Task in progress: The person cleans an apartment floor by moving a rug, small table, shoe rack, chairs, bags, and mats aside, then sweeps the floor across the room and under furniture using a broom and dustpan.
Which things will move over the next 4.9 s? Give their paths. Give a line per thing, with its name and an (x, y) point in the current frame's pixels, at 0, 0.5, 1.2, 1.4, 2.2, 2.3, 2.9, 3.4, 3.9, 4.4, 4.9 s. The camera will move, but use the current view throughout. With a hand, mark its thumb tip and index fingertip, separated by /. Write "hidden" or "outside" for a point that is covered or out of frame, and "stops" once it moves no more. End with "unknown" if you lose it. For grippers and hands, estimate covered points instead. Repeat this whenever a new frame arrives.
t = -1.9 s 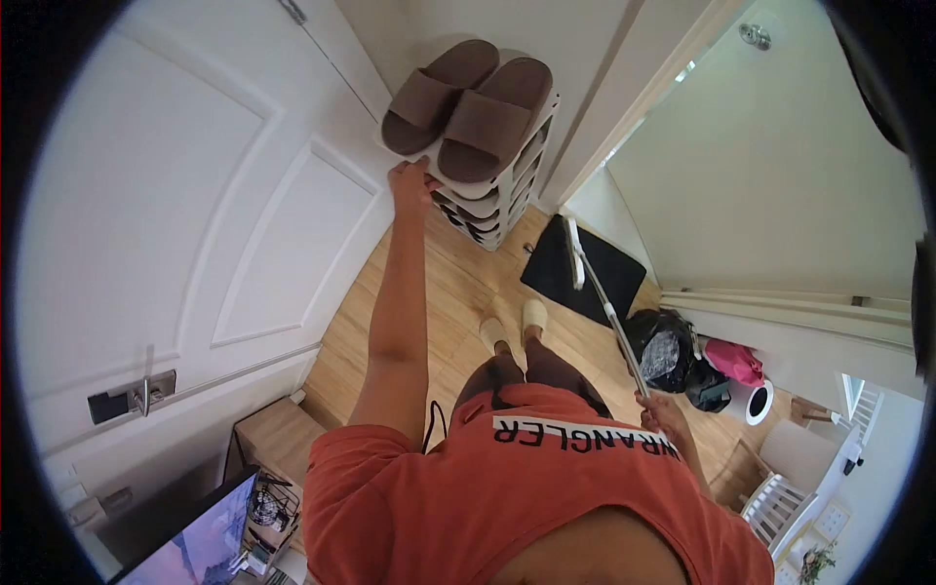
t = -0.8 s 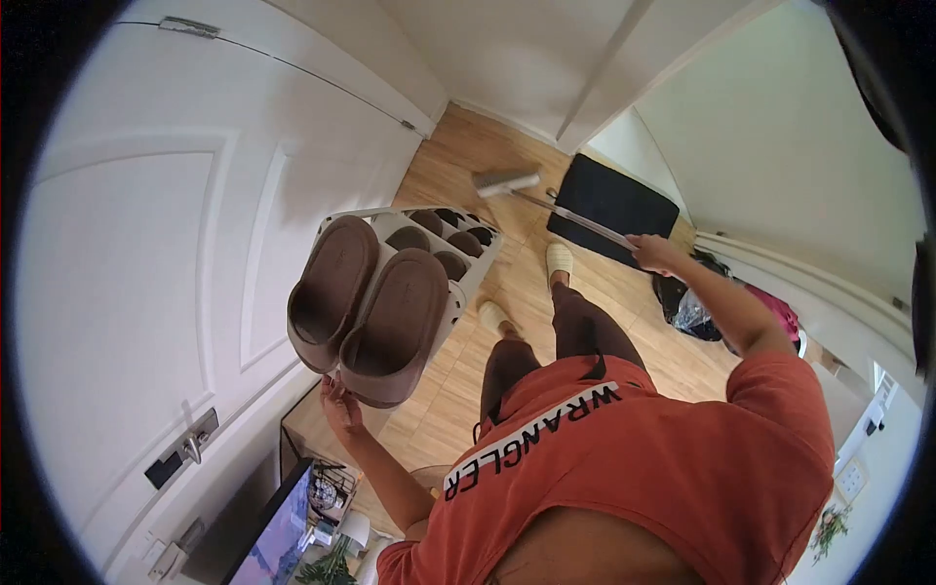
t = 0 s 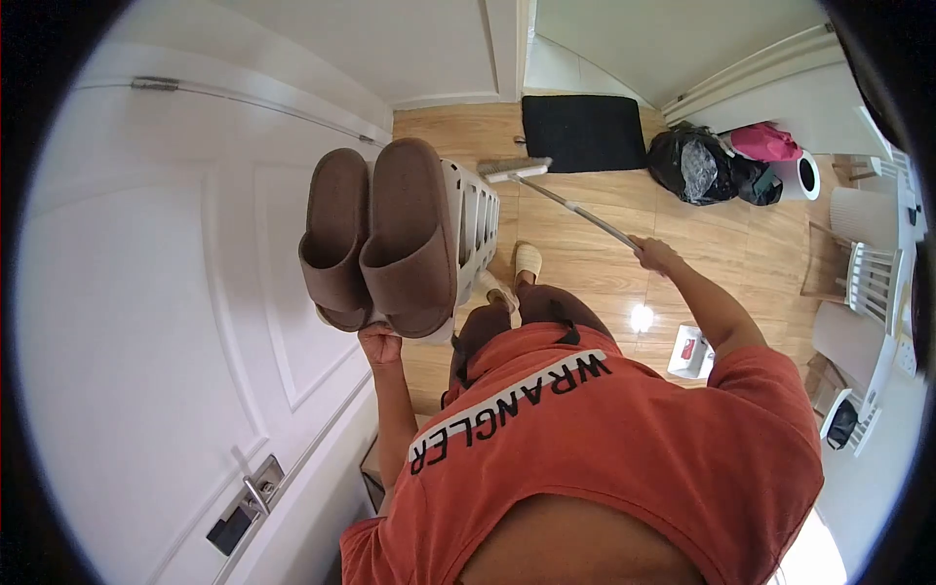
white shoe rack with slippers: (439, 234) (434, 161) (434, 78) (431, 82) (402, 85) stops
white broom with metal handle: (570, 206) (623, 262) (633, 290) (632, 282) (622, 287) (601, 287) (582, 296) (585, 189) (612, 310) (638, 299) (647, 209)
black floor mat: (582, 135) (582, 135) (582, 135) (582, 135) (582, 135) (582, 135) (664, 186) (706, 245) (671, 128) (650, 159) (700, 135)
left hand: (385, 332)/(368, 289) (380, 232)/(365, 205) (378, 83)/(371, 67) (384, 89)/(376, 71) (528, 158)/(519, 159) (534, 153)/(521, 155) (687, 194)/(691, 195) (720, 235)/(726, 238) (701, 115)/(681, 112) (656, 65)/(632, 53) (697, 97)/(687, 90)
right hand: (637, 250)/(630, 237) (668, 338)/(668, 322) (636, 372)/(641, 359) (629, 364)/(635, 353) (568, 349)/(560, 352) (560, 351)/(552, 355) (526, 363)/(515, 371) (563, 263)/(566, 259) (569, 391)/(579, 386) (599, 373)/(607, 363) (615, 273)/(616, 269)

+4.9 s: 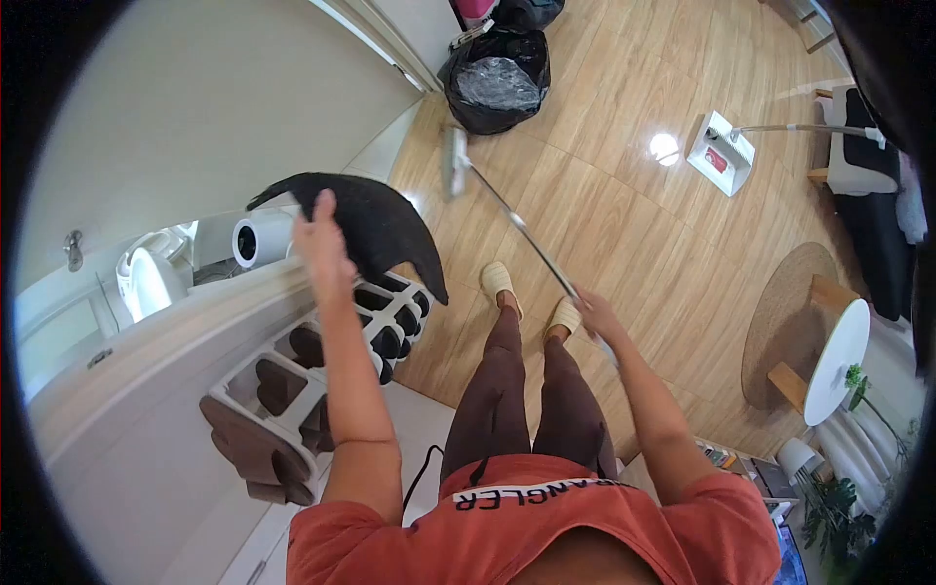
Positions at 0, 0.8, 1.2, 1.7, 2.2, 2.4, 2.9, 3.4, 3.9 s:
white broom with metal handle: (516, 219) (665, 268) (674, 239) (602, 185) (615, 92) (607, 93) (590, 72) stops
black floor mat: (373, 227) (455, 199) (459, 143) stops
black garbage bag: (496, 82) (496, 82) (496, 82) (481, 73) (472, 106) (471, 86) (464, 91) (449, 93) (459, 107)
small printed package: hidden hidden (484, 21) (484, 21) (484, 21) (484, 21) (484, 21) (472, 57) hidden
left hand: (327, 190)/(324, 192) (436, 250)/(431, 253) (468, 117)/(456, 126) (419, 109)/(417, 112) (390, 128)/(394, 131) (404, 102)/(414, 103) (391, 105)/(406, 101) (393, 74)/(396, 78) (366, 116)/(382, 122)
right hand: (576, 304)/(575, 290) (659, 363)/(654, 365) (676, 312)/(673, 311) (655, 263)/(659, 250) (610, 145)/(606, 153) (586, 136)/(593, 143) (502, 76)/(489, 53) (484, 106)/(473, 83) (440, 125)/(437, 124)

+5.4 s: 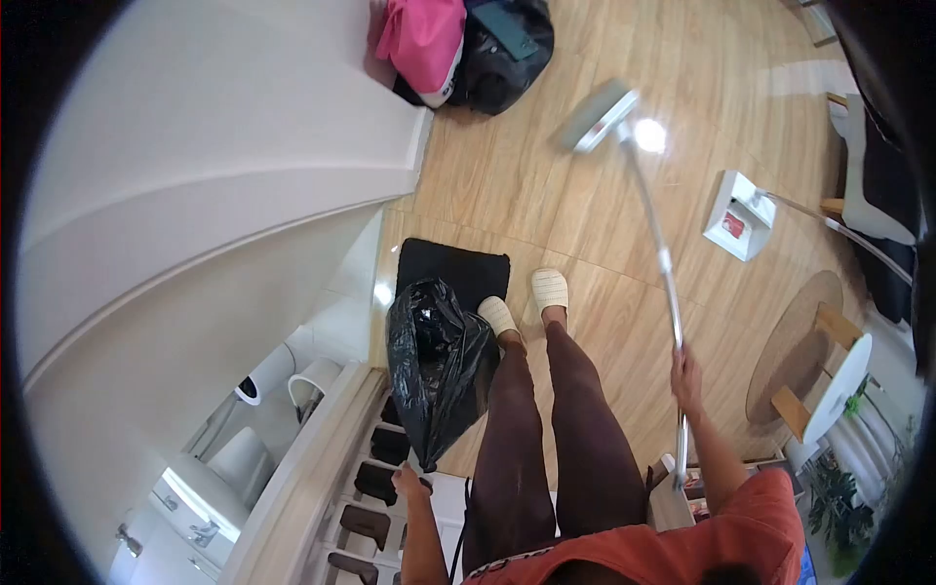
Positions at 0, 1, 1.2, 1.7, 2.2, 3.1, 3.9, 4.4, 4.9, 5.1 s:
white broom with metal handle: (664, 259) (720, 229) (692, 191) (644, 142) (641, 103) (659, 198) (654, 99) (592, 0) stops
black garbage bag: (439, 363) (405, 237) stops
teal smartphone: (506, 29) (506, 29) (506, 29) (506, 28) (476, 18) (486, 30) (526, 110) (510, 115) (525, 126) (587, 153)
black leather bag: (503, 58) (503, 58) (503, 58) (512, 48) (499, 38) (511, 33) (551, 64) (536, 46) stops
pink tote bag: (424, 44) (424, 44) (424, 44) (424, 44) (424, 44) (424, 44) (424, 44) (424, 44) (601, 6) (631, 23)
left hand: (405, 463)/(404, 464) (461, 178)/(454, 159) (507, 44)/(497, 33) (517, 34)/(478, 47) (480, 18)/(470, 28) (490, 30)/(477, 42) (533, 91)/(523, 109) (521, 88)/(492, 90) (532, 97)/(497, 108) (512, 80)/(477, 88)
right hand: (675, 345)/(679, 333) (737, 346)/(741, 322) (719, 299)/(721, 282) (676, 237)/(680, 232) (677, 184)/(680, 178) (693, 270)/(698, 259) (620, 134)/(625, 144) outside outside (646, 3)/(658, 6)

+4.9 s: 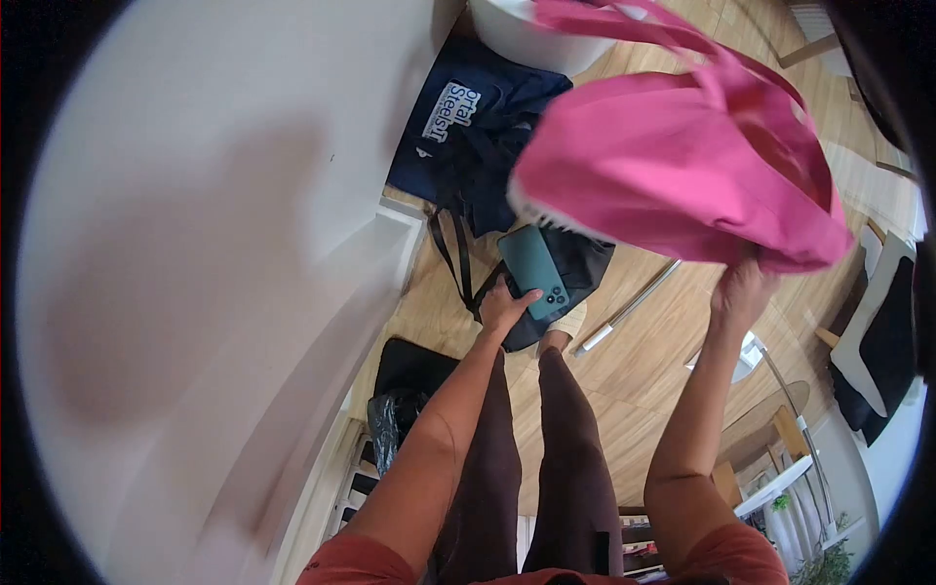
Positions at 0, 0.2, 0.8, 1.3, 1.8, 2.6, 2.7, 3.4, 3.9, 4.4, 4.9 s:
white broom with metal handle: (658, 281) (658, 281) (658, 281) (658, 281) (658, 281) (744, 346) (741, 381) (698, 248) (732, 367) (629, 253) (730, 321)
teal smartphone: (534, 272) (585, 316) stops
black leather bag: (556, 278) (559, 279) (559, 279) (559, 279) (583, 291) (616, 308) (614, 310) (608, 314) hidden hidden hidden
pink tote bag: (680, 168) (706, 187) (706, 224) (707, 204) (535, 255) (530, 286) (530, 285) (527, 280) (559, 285) (548, 290) (560, 285)
blue denim tote bag: (468, 129) (468, 129) (478, 134) (516, 209) (494, 373) hidden hidden hidden (449, 308) (448, 305) (451, 318)
left hand: (543, 294)/(503, 274) (526, 266)/(485, 249) (515, 183)/(501, 161) (524, 294)/(517, 271) (509, 337)/(497, 315) (511, 375)/(497, 342) (512, 375)/(497, 342) (502, 370)/(487, 341) (502, 364)/(483, 352) (512, 378)/(496, 360) (491, 353)/(481, 339)
right hand: (734, 225)/(751, 209) (736, 248)/(749, 244) (740, 287)/(743, 282) (749, 276)/(761, 273) (576, 331)/(570, 312) (721, 419)/(722, 410) (741, 462)/(744, 444) (769, 330)/(763, 294) (730, 447)/(737, 428) (690, 336)/(690, 298) (734, 390)/(740, 371)

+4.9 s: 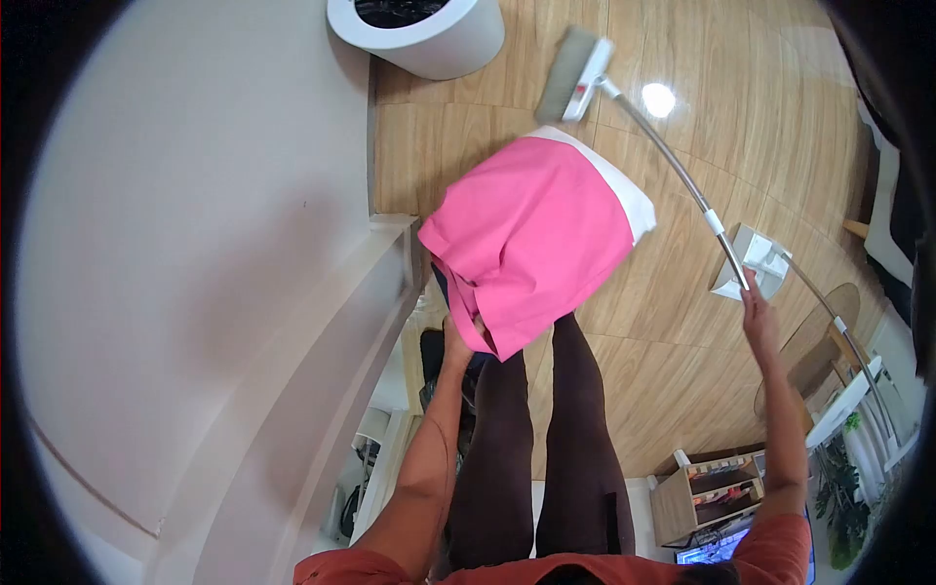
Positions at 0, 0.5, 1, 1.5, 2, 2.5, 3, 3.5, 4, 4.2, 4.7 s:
white broom with metal handle: (712, 221) (632, 196) (623, 193) stops
teal smartphone: (589, 268) (589, 268) (589, 268) (589, 268) (589, 268) (589, 268) (586, 261) (583, 260) (371, 164) (376, 165) (383, 176)
black leather bag: hidden (552, 259) (542, 255) (536, 239) (512, 233) (474, 175) stops
pink tote bag: (534, 237) (483, 209) (479, 204) (445, 191) (397, 135) (400, 120) (430, 105) stops
blue denim tote bag: (446, 292) (479, 328) (481, 322) (463, 305) (409, 237) (393, 221) (401, 213) stops
left hand: (487, 313)/(478, 304) (436, 288)/(448, 274) (431, 286)/(446, 272) (420, 281)/(432, 269) (346, 218)/(354, 211) (325, 187)/(337, 191) (360, 182)/(329, 185) (402, 200)/(370, 187) (382, 231)/(350, 216) (388, 225)/(358, 208) (487, 23)/outside
right hand: (742, 290)/(743, 269) (630, 243)/(638, 240) (554, 240)/(561, 231) (485, 260)/(495, 246) (506, 234)/(526, 220) (445, 179)/(456, 157) (578, 266)/(582, 239) (577, 274)/(581, 240) (360, 190)/(385, 136) (376, 190)/(390, 145) (620, 254)/(627, 246)

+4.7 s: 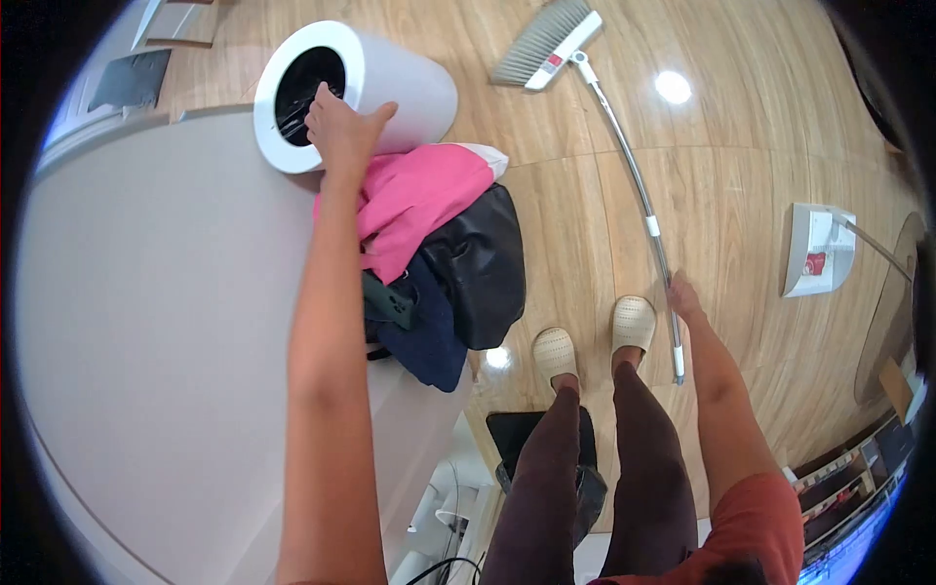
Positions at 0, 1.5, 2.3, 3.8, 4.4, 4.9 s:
white broom with metal handle: (651, 224) (686, 163) (669, 90) (508, 101) (823, 349) (800, 369)
white round trash bin: (354, 99) outside outside (283, 4) (334, 74) (361, 56)
left hand: (388, 113)/(331, 93) outside outside outside (350, 96)/(334, 87) (393, 65)/(379, 2)
right hand: (670, 293)/(676, 281) (745, 272)/(748, 248) (712, 174)/(715, 180) (638, 167)/(616, 134) (815, 477)/(830, 445) (780, 480)/(787, 468)

